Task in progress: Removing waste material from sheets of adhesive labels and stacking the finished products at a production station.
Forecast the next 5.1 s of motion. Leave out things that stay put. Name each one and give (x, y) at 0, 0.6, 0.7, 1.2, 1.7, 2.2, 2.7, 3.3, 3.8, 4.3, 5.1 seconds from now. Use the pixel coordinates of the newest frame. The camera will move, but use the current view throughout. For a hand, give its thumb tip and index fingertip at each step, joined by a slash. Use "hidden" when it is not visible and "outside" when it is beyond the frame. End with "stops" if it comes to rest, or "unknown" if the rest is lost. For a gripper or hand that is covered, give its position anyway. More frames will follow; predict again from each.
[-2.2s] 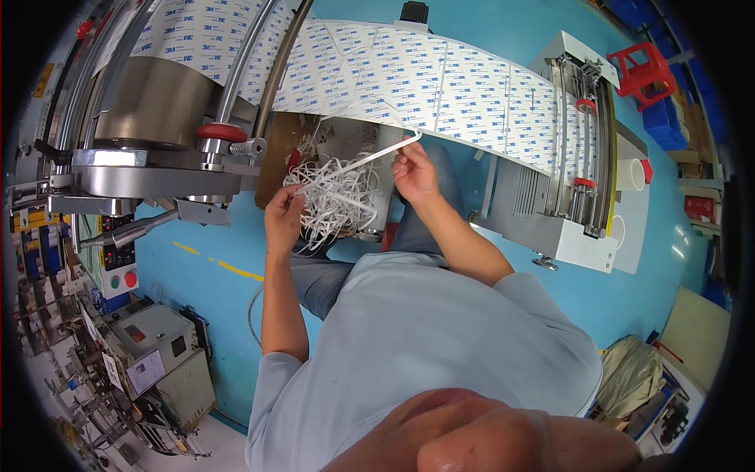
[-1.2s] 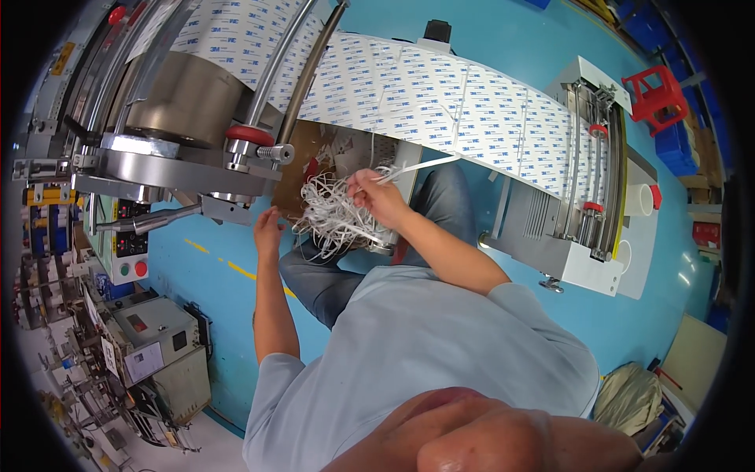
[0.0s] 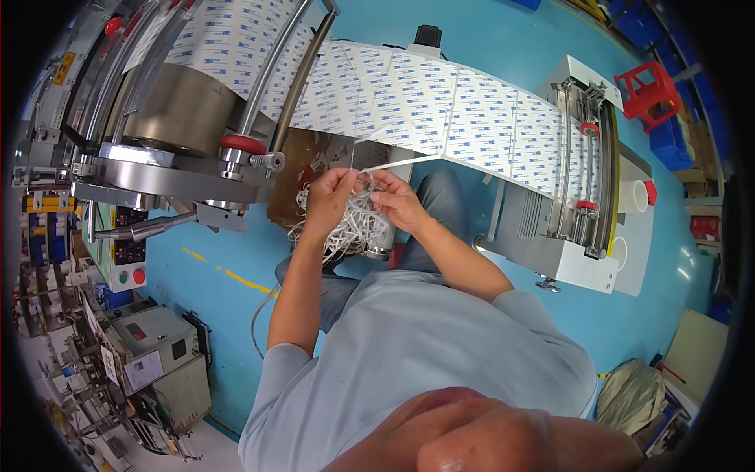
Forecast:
white waste trim strip: (387, 166) (386, 174) (390, 173) (398, 170) (397, 161) (409, 167) (385, 176) (391, 190) (388, 191) (392, 177) hidden
left hand: (351, 175)/(356, 175) (302, 213)/(309, 208) (303, 201)/(304, 194) (352, 179)/(325, 161) (375, 168)/(372, 163) (339, 185)/(342, 181) (309, 212)/(318, 210) (251, 241)/(240, 234) (162, 281)/(140, 284) (179, 259)/(159, 259) (292, 255)/(287, 243)
right hand: (374, 196)/(368, 173) (343, 183)/(336, 187) (348, 182)/(343, 188) (359, 183)/(354, 187) (362, 191)/(356, 189) (360, 196)/(352, 186) (337, 191)/(328, 178) (346, 195)/(342, 200) (343, 193)/(336, 202) (351, 191)/(349, 197) (343, 251)/(345, 244)

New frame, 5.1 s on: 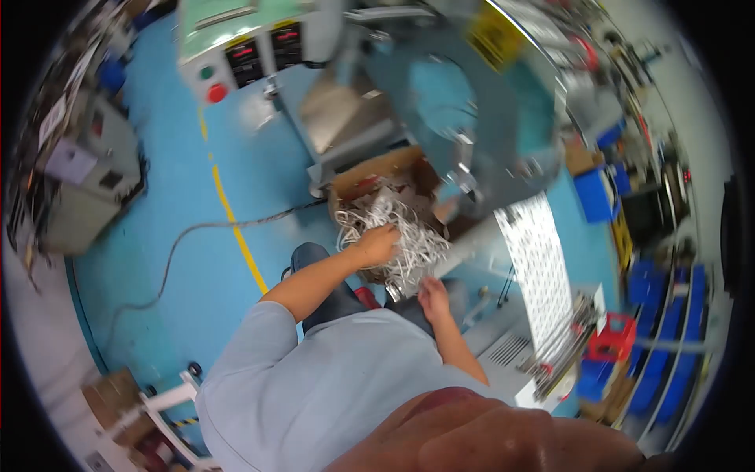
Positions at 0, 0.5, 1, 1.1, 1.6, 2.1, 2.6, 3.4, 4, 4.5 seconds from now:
left hand: (395, 248)/(397, 236) (151, 279)/(150, 274) (93, 157)/(99, 155) (95, 121)/(101, 119) (126, 49)/(129, 52) (145, 20)/(147, 22) (147, 21)/(149, 22) (111, 99)/(121, 98) (160, 293)/(169, 281) outside
right hand: (427, 280)/(428, 275) (323, 302)/(333, 296) (242, 247)/(244, 248) (222, 223)/(223, 221) (169, 95)/(167, 98) (117, 71)/(123, 68) (114, 54)/(116, 58) (64, 207)/(69, 211) (143, 444)/(148, 440) outside

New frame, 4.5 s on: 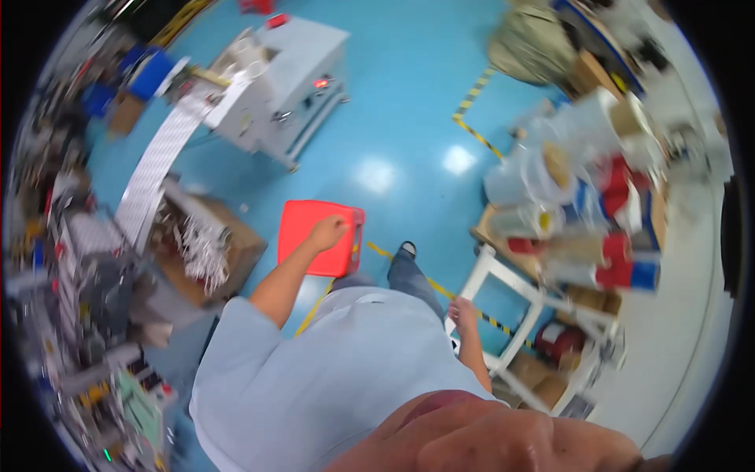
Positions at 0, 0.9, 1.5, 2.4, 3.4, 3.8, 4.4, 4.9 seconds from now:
left hand: (345, 226)/(340, 223) (215, 63)/(214, 69) (207, 59)/(204, 63) stops
right hand: (458, 292)/(456, 291) (299, 23)/(301, 28) (225, 43)/(229, 48) (220, 50)/(225, 54) stops

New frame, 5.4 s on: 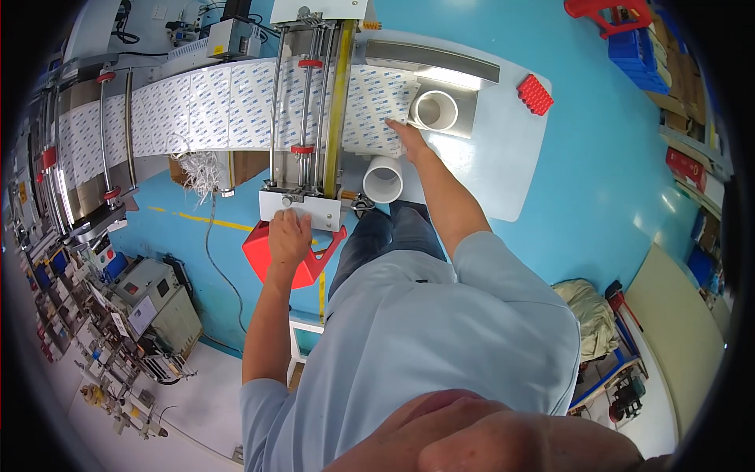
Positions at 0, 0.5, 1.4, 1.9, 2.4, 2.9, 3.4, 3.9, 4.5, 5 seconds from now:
stack of white 3M label sheets: (379, 110) (379, 110) (381, 109) (382, 113) (410, 125) (512, 240) (488, 261) (487, 177) (482, 183) (478, 183)
left hand: (305, 215)/(295, 222) (305, 213)/(296, 220) (305, 216)/(296, 222) (301, 223)/(292, 230) (303, 235)/(293, 238) (429, 334)/(443, 283) (457, 305)/(463, 279) (471, 211)/(472, 195) (469, 212)/(469, 186) (466, 208)/(465, 183)
right hand: (388, 122)/(387, 122) (384, 122)/(382, 119) (382, 131)/(389, 115) (378, 137)/(388, 127) (411, 169)/(420, 148) (463, 340)/(500, 295) (530, 316)/(533, 282) (503, 210)/(512, 190) (502, 209)/(518, 187) (491, 213)/(496, 208)

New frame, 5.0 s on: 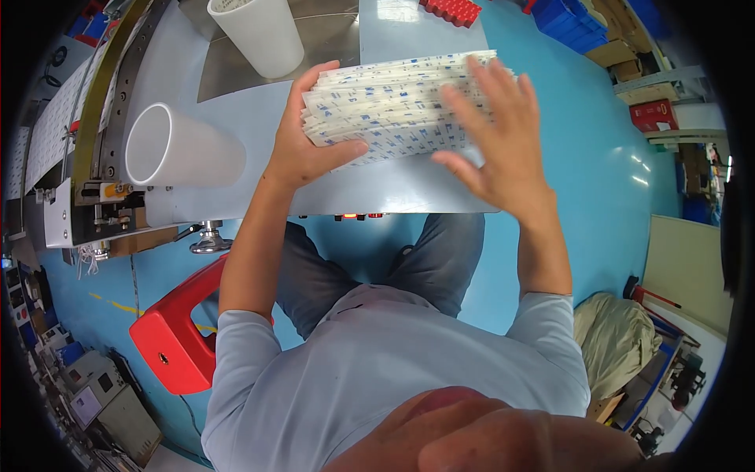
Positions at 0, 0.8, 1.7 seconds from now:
left hand: (365, 149)/(334, 66) (353, 99)/(343, 63) (360, 93)/(363, 70)
right hand: (457, 152)/(458, 84) (456, 157)/(450, 88) (455, 160)/(452, 121)

